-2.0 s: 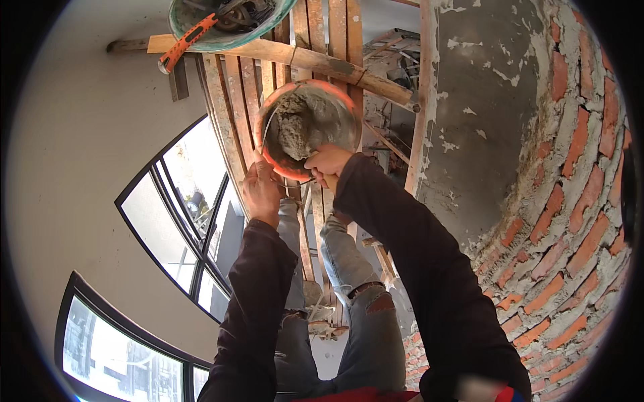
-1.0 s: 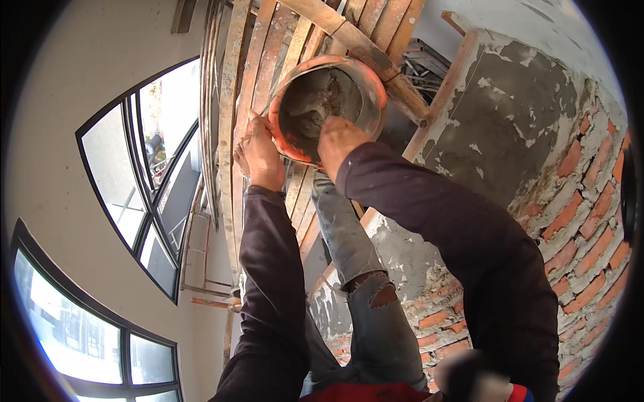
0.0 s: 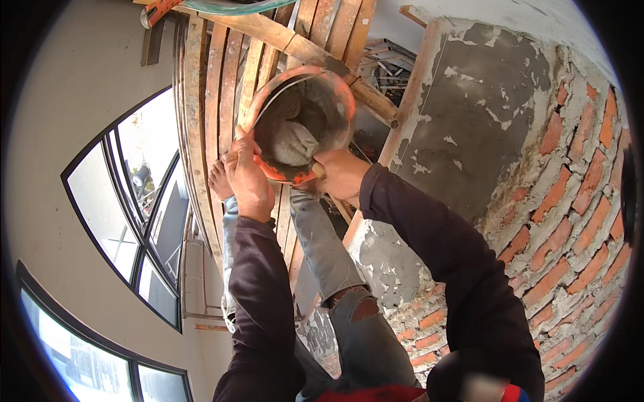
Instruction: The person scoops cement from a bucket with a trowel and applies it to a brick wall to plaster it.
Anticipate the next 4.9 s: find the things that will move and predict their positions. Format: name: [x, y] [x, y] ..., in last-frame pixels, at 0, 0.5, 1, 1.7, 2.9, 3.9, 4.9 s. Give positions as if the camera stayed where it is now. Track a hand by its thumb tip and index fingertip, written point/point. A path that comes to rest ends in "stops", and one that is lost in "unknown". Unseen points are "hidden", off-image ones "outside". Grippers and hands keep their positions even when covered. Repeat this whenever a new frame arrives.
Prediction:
orange cement bucket: [300, 125] [303, 122] [301, 123] [310, 121] [303, 126] [315, 128] [300, 122]
pointed trowel with wooden handle: [300, 150] [326, 129] [312, 146] [314, 129] [309, 144] [380, 153] [336, 160]
left hand: [240, 136]/[255, 152] [241, 130]/[258, 156] [241, 130]/[258, 151] [253, 121]/[273, 121] [235, 133]/[251, 126] [272, 156]/[290, 150] [250, 153]/[258, 140]
right hand: [323, 173]/[323, 156] [330, 168]/[336, 160] [321, 184]/[331, 178] [325, 166]/[328, 153] [334, 180]/[341, 178] [401, 199]/[406, 189] [365, 198]/[372, 193]

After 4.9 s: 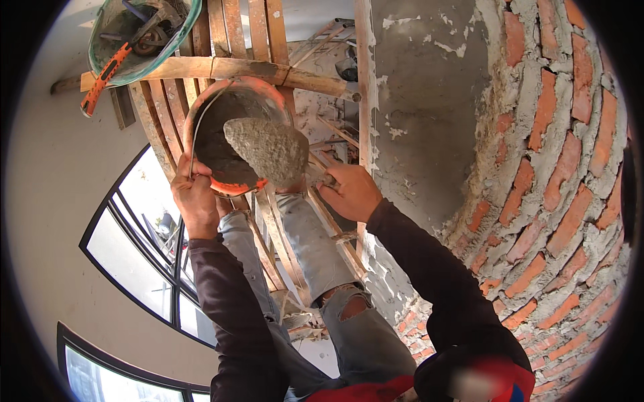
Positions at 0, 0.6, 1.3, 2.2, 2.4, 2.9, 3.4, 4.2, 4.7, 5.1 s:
orange cement bucket: [236, 135] [246, 132] [218, 113] [211, 118] [208, 121] [214, 123] stops
pointed trowel with wooden handle: [282, 156] [430, 126] [246, 121] [383, 77] [423, 80] [246, 96] [242, 109] [415, 58] [249, 109] [240, 114]
left hand: [202, 177]/[205, 163] [211, 166]/[219, 155] [188, 145]/[191, 135] [151, 137]/[154, 110] [153, 137]/[154, 104] [180, 124]/[179, 95] [174, 126]/[172, 92] [169, 127]/[164, 93] [178, 117]/[176, 93] [172, 116]/[171, 94]
right hand: [323, 183]/[331, 176] [431, 162]/[435, 158] [286, 135]/[285, 129] [389, 100]/[390, 107] [413, 109]/[416, 112] [274, 111]/[277, 104] [280, 124]/[283, 115] [414, 84]/[419, 84] [280, 112]/[286, 106] [282, 128]/[288, 122]

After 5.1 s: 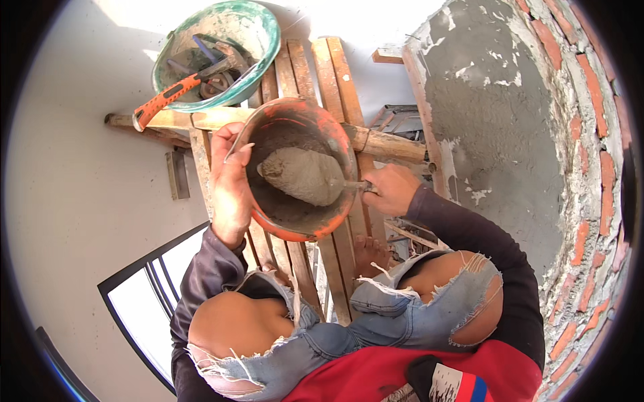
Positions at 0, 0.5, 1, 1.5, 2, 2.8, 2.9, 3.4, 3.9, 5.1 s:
pointed trowel with wooden handle: [317, 179] [379, 89] [455, 72] [317, 180] [318, 171] [461, 57] [428, 71] [313, 186] [333, 168] [317, 191]
left hand: [241, 149]/[242, 126] [225, 153]/[228, 129] [239, 147]/[242, 128] [244, 141]/[249, 124] [231, 143]/[240, 127] [230, 145]/[242, 127] [229, 146]/[241, 128] [233, 143]/[241, 127] [236, 143]/[240, 125] [241, 138]/[248, 125]
right hand: [368, 194]/[373, 188] [411, 128]/[412, 133] [466, 112]/[469, 109] [356, 189]/[357, 184] [365, 188]/[370, 182] [467, 87]/[469, 88] [447, 114]/[449, 108] [354, 194]/[354, 187] [383, 191]/[387, 179] [362, 197]/[362, 188]

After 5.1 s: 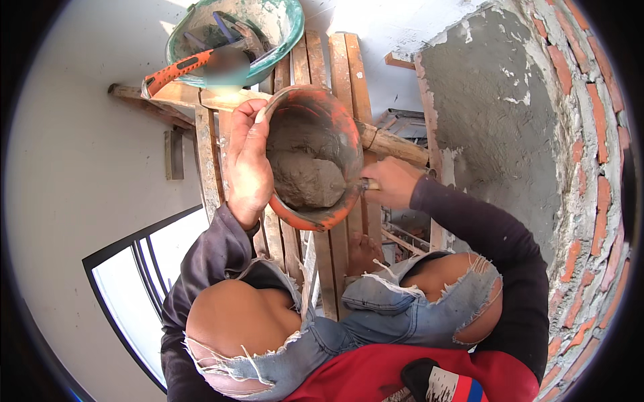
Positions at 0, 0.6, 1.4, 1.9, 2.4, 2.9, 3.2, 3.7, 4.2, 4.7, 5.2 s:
pointed trowel with wooden handle: [324, 182] [352, 135] [385, 137] [335, 163] [370, 100] [496, 53] [375, 140] [326, 172] [400, 76] [530, 42] [327, 182]
left hand: [258, 116]/[266, 104] [247, 120]/[252, 103] [265, 114]/[271, 102] [261, 118]/[268, 104] [252, 123]/[260, 106] [255, 122]/[263, 107] [260, 122]/[269, 104] [263, 121]/[271, 106] [251, 123]/[259, 107] [268, 118]/[276, 105] [273, 124]/[283, 112]
right hand: [368, 193]/[369, 184] [416, 165]/[422, 155] [432, 154]/[431, 138] [379, 188]/[379, 180] [428, 136]/[430, 133] [496, 83]/[501, 90] [418, 155]/[419, 145] [374, 191]/[375, 181] [450, 129]/[450, 130] [538, 87]/[538, 83] [371, 186]/[371, 180]

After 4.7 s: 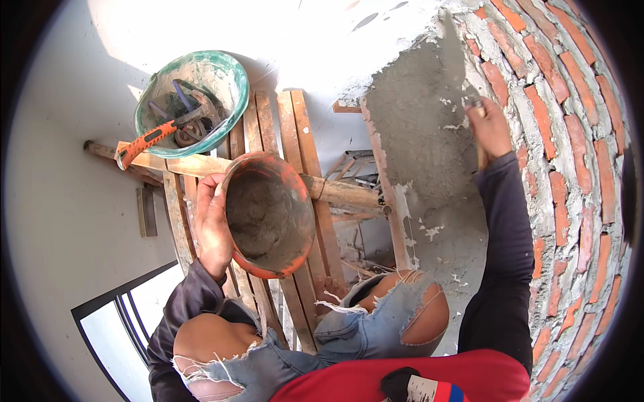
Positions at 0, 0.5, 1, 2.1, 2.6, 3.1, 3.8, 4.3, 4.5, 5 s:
orange cement bucket: [266, 214] [268, 219] [267, 217] [270, 221] [264, 222] [265, 223] [275, 223] [272, 227] [267, 229] [260, 227]
pointed trowel with wooden handle: [456, 68] [279, 236] [290, 214] [325, 196] [285, 222] [332, 203] [342, 196] [279, 248] [281, 236] [310, 195]
left hand: [218, 190]/[225, 177] [223, 194]/[231, 182] [221, 190]/[228, 178] [226, 197]/[236, 189] [221, 200]/[229, 187] [223, 204]/[223, 185] [236, 217]/[244, 194] [235, 228]/[241, 201] [226, 229]/[232, 200] [213, 216]/[218, 200]
right hand: [468, 110]/[468, 105] [319, 235]/[318, 229] [334, 226]/[338, 219] [363, 202]/[365, 193] [324, 238]/[324, 231] [383, 230]/[386, 219] [382, 211]/[385, 198] [314, 257]/[310, 252] [320, 251]/[317, 241] [368, 222]/[373, 212]

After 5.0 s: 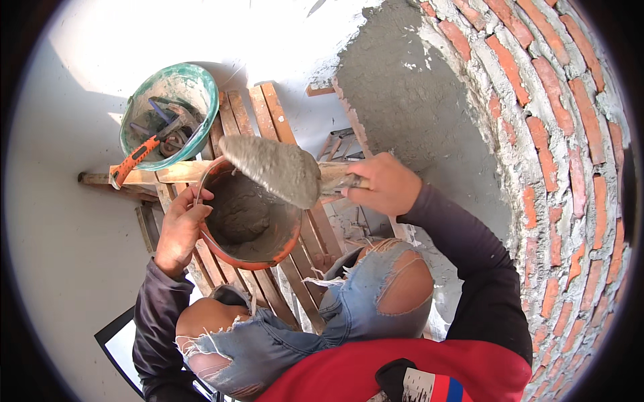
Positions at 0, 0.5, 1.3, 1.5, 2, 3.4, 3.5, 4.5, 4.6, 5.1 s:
orange cement bucket: [250, 213] [251, 209] [249, 208] [256, 211] [249, 267] [337, 382] [338, 382] [296, 329] stops
pointed trowel with wooden handle: [290, 175] [456, 40] [265, 172] [280, 213] [299, 304] [456, 269] [405, 302] [344, 301] [362, 273] [379, 263]
left hand: [205, 210]/[208, 195] [213, 213]/[221, 195] [217, 225]/[224, 206] [230, 244]/[236, 220] [210, 387]/[218, 384] outside outside [294, 379]/[296, 364] [290, 378]/[293, 367] [292, 368]/[294, 367]
right hand: [349, 191]/[353, 182] [474, 79]/[480, 80] [305, 178]/[308, 172] [311, 213]/[318, 212] [381, 301]/[375, 292] [501, 294]/[498, 278] [459, 305]/[457, 293] [383, 311]/[384, 305] [397, 295]/[397, 296] [416, 291]/[417, 280]

